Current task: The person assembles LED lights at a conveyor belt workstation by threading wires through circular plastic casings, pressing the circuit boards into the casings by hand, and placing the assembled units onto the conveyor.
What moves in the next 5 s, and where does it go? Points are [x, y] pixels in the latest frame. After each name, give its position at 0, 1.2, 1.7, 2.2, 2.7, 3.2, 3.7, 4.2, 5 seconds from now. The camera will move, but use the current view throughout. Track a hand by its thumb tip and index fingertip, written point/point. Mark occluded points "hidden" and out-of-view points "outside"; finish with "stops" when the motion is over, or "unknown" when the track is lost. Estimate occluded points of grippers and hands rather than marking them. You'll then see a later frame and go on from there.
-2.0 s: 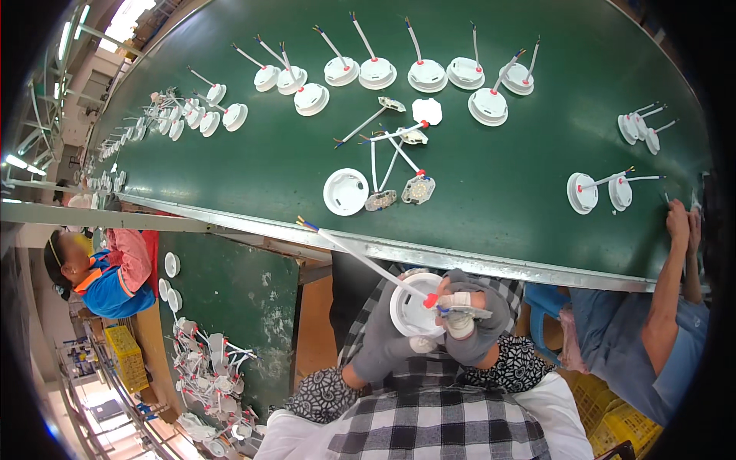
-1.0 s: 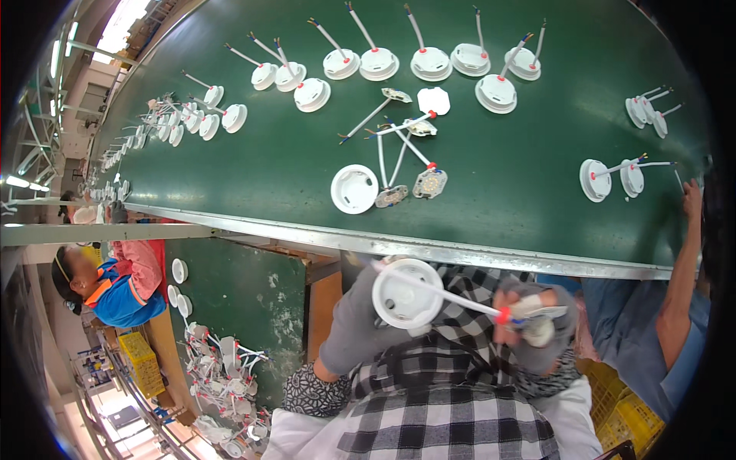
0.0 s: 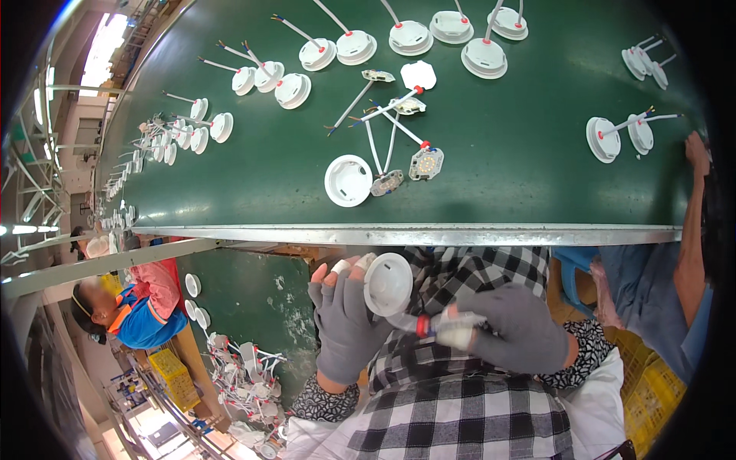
round white plastic casing: [389, 285] [399, 302] [394, 317] [400, 320] [435, 330] [454, 345] [455, 334] [424, 329] [425, 337]
LED circuit board with wire: [457, 322] [403, 311] [400, 326] [405, 330] [440, 331] [456, 346] [453, 334] [425, 328] [426, 337]
left hand: [398, 302]/[365, 268] [413, 323]/[378, 274] [382, 335]/[381, 296] [377, 335]/[386, 315] [418, 353]/[422, 342] [399, 342]/[412, 367] [408, 331]/[395, 333] [437, 368]/[431, 301] [444, 376]/[432, 306]
right hand: [446, 342]/[443, 321] [409, 327]/[419, 267] [407, 349]/[410, 270] [406, 357]/[419, 277] [434, 370]/[421, 287] [454, 379]/[441, 332] [445, 363]/[442, 322] [452, 350]/[448, 309] [455, 355]/[447, 344]

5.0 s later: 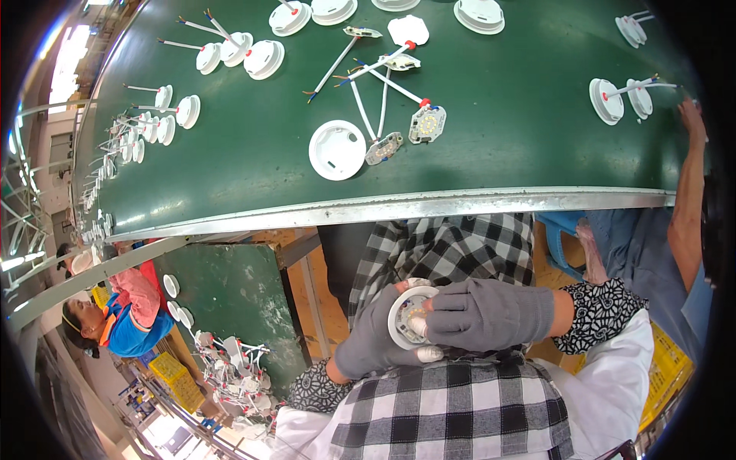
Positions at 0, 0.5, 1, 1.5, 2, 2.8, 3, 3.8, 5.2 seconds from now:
round white plastic casing: [414, 317] [418, 311] [412, 315] [407, 312] [400, 302] [401, 296] [406, 297] [595, 77] [572, 85]
LED circuit board with wire: [415, 317] [417, 312] [416, 318] [405, 311] [397, 301] [396, 294] [403, 297] [590, 79] hidden
LED circuit board with wire: [408, 31] [408, 31] [408, 31] [408, 31] [408, 31] [408, 31] [408, 31] [408, 31] [336, 193]
left hand: [439, 358]/[419, 282] [441, 355]/[422, 278] [406, 315]/[410, 282] [417, 339]/[422, 283] [426, 344]/[391, 271] [432, 335]/[386, 264] [431, 333]/[396, 265] [407, 93]/[390, 61] [320, 223]/[329, 213]
right hand: [448, 336]/[439, 325] [450, 333]/[438, 324] [433, 314]/[414, 291] [417, 311]/[404, 298] [401, 302]/[387, 281] [400, 294]/[387, 277] [405, 295]/[392, 280] [603, 100]/[598, 72] [321, 173]/[327, 181]

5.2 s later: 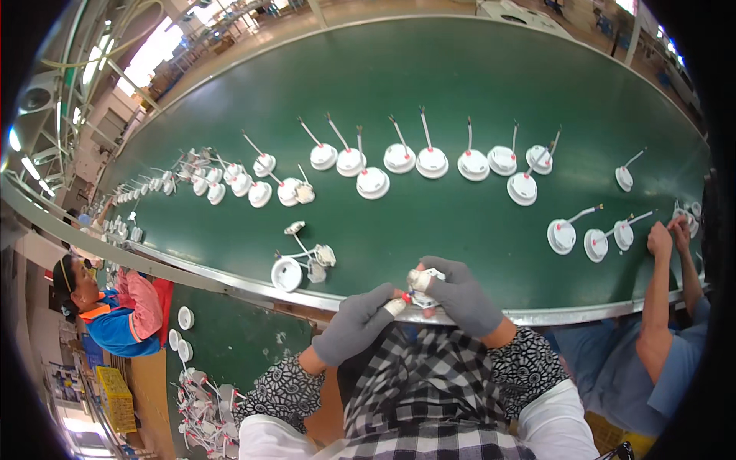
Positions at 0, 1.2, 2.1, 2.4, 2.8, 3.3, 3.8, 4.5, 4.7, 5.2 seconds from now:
round white plastic casing: [286, 274] [280, 276] [412, 328] [415, 340] [389, 338] [368, 331] [384, 336] [396, 341] [406, 340] [397, 354]
LED circuit board with wire: [424, 287] [459, 277] [470, 282] [471, 280] [477, 306] [465, 349] [411, 346] [396, 353] [407, 347] [397, 364]
left hand: [395, 309]/[398, 305] [270, 271]/[271, 267] [412, 341]/[416, 302] [432, 371]/[425, 298] [414, 364]/[390, 314] [392, 349]/[359, 317] [391, 357]/[366, 329] [386, 362]/[375, 336] [378, 367]/[370, 335] [359, 378]/[370, 367]
right hand: [415, 276]/[409, 282] [464, 272]/[458, 276] [464, 281]/[463, 271] [476, 281]/[463, 273] [473, 311]/[469, 298] [460, 361]/[461, 356] [410, 369]/[411, 356] [382, 381]/[403, 326] [382, 388]/[402, 325] [375, 398]/[397, 336]

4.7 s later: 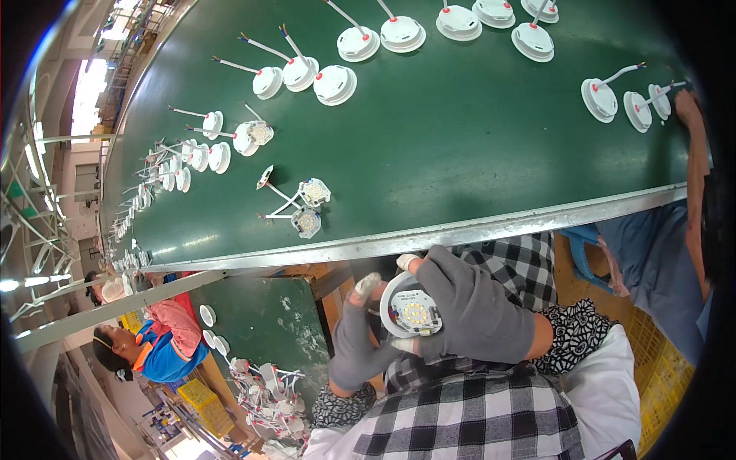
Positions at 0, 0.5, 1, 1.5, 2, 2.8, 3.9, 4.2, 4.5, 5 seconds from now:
round white plastic casing: [409, 306] [404, 320] [409, 322] [444, 317] [449, 323] [441, 300] [414, 344] [414, 338] [414, 332] [407, 338]
LED circuit board with wire: [415, 313] [410, 330] [420, 330] [448, 318] [451, 323] [446, 300] [414, 345] [413, 338] [414, 332] [409, 339]
left hand: [400, 316]/[376, 281] [382, 335]/[391, 318] [384, 335]/[398, 323] [423, 344]/[422, 341] [406, 340]/[408, 355] [426, 320]/[397, 293] [426, 392]/[414, 309] [430, 384]/[416, 305] [433, 371]/[416, 297] [404, 343]/[409, 303]
right hand: [407, 349]/[410, 263] [402, 362]/[409, 277] [417, 354]/[406, 278] [447, 350]/[421, 292] [460, 361]/[432, 311] [428, 332]/[432, 274] [450, 360]/[427, 356] [449, 352]/[429, 350] [446, 352]/[434, 345] [437, 348]/[411, 334]

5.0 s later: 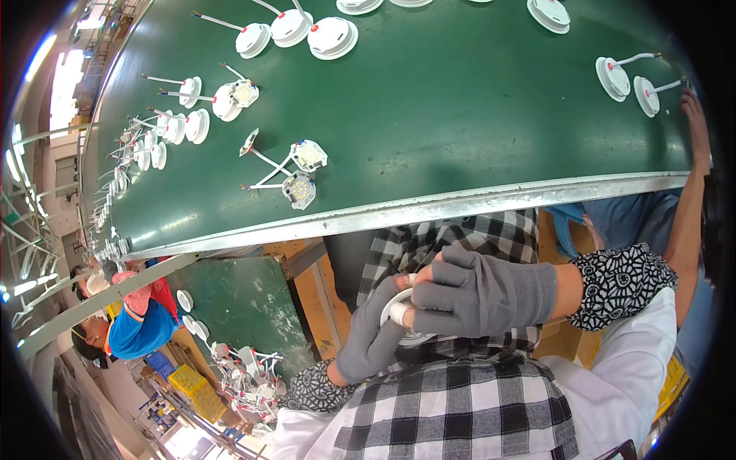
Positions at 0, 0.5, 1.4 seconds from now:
round white plastic casing: [408, 315] [404, 306] [397, 305]
LED circuit board with wire: [411, 316] [404, 306] [396, 304]
left hand: [405, 321]/[407, 277] [406, 309]/[410, 275] [424, 339]/[390, 273]
right hand: [440, 325]/[414, 311] [423, 300]/[415, 293] [400, 309]/[391, 282]

